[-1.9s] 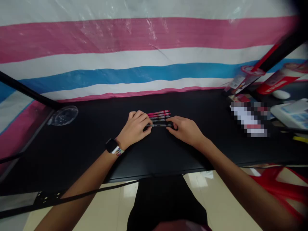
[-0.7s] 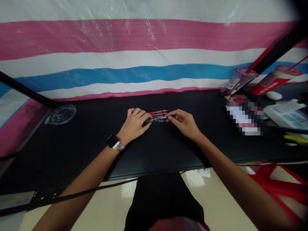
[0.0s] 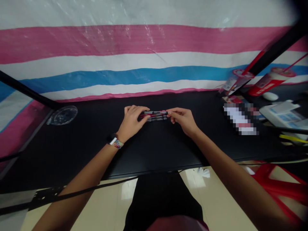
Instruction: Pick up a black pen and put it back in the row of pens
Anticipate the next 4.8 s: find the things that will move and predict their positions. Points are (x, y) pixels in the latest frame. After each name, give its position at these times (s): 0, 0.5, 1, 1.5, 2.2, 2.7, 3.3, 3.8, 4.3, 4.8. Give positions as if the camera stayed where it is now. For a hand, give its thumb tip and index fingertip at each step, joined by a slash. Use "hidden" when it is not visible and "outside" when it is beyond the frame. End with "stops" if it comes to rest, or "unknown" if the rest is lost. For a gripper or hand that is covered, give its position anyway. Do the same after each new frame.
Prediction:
black gel pen: (156, 112) (154, 103) (152, 102) (152, 102) (156, 98) (152, 101) (152, 102) (152, 102) (153, 103) (155, 101)
left hand: (149, 115)/(149, 111) (147, 105)/(148, 108) (142, 100)/(143, 106) (141, 99)/(142, 106) (139, 101)/(140, 98) (141, 101)/(142, 105) (145, 107)/(143, 97) (142, 101)/(143, 98) (144, 105)/(145, 103) (144, 104)/(144, 103)
right hand: (167, 112)/(166, 112) (162, 101)/(162, 100) (163, 101)/(163, 99) (163, 101)/(163, 99) (170, 98)/(169, 96) (164, 102)/(163, 99) (163, 102)/(163, 99) (163, 103)/(163, 100) (164, 103)/(164, 101) (168, 98)/(160, 98)

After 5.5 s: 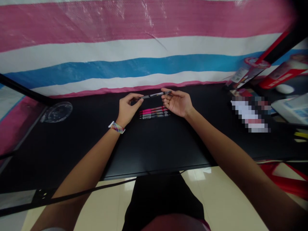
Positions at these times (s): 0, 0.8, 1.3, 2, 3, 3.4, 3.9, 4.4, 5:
black gel pen: (154, 95) (155, 96) (155, 96) (154, 103) (154, 108) stops
black gel pen with grey grip: (154, 117) (154, 117) (154, 117) (154, 117) (154, 118) (152, 124) (154, 105) (154, 99) (153, 101)
left hand: (143, 100)/(144, 97) (144, 101)/(145, 98) (144, 101)/(144, 98) (145, 104)/(146, 103) (144, 103)/(146, 107) (144, 99)/(146, 104) (151, 105)/(151, 106) (145, 100)/(144, 104) (144, 99)/(140, 108)
right hand: (170, 92)/(163, 90) (170, 92)/(165, 91) (169, 91)/(165, 90) (164, 103)/(162, 103) (156, 118)/(155, 119) (153, 124)/(152, 124) (157, 103)/(158, 104) (164, 96)/(163, 97) (161, 96)/(162, 98)

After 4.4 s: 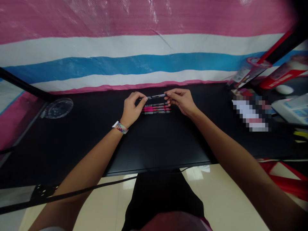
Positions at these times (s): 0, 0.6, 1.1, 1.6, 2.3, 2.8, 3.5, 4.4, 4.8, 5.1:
left hand: (147, 98)/(146, 101) (146, 96)/(142, 105) (149, 99)/(151, 103) (147, 97)/(143, 95) (142, 95)/(141, 98) (140, 94)/(141, 93) (142, 95)/(141, 103) (147, 98)/(138, 84) (149, 98)/(137, 80) (145, 94)/(144, 102)
right hand: (166, 93)/(165, 94) (164, 94)/(164, 96) (163, 95)/(163, 95) (167, 92)/(166, 93) (166, 91)/(166, 93) (173, 90)/(172, 89) (167, 94)/(166, 91) stops

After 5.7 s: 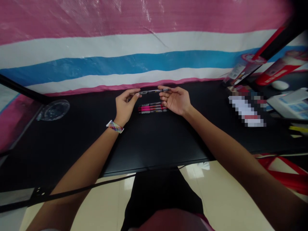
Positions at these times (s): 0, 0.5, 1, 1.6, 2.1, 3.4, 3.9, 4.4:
black gel pen with grey grip: (152, 92) (152, 92) (153, 91) (152, 93) (152, 95) (153, 95) (153, 97) (153, 102)
left hand: (141, 93)/(140, 90) (143, 94)/(142, 92) (144, 94)/(142, 93) (144, 96)/(143, 93) (145, 97)/(145, 102) (145, 98)/(146, 99) (143, 98)/(146, 97) (143, 102)/(146, 103)
right hand: (169, 87)/(160, 89) (168, 86)/(161, 88) (168, 84)/(162, 86) (162, 87)/(160, 88) (160, 88)/(159, 90) (160, 88)/(159, 90) (160, 96)/(159, 95) (163, 100)/(160, 101)

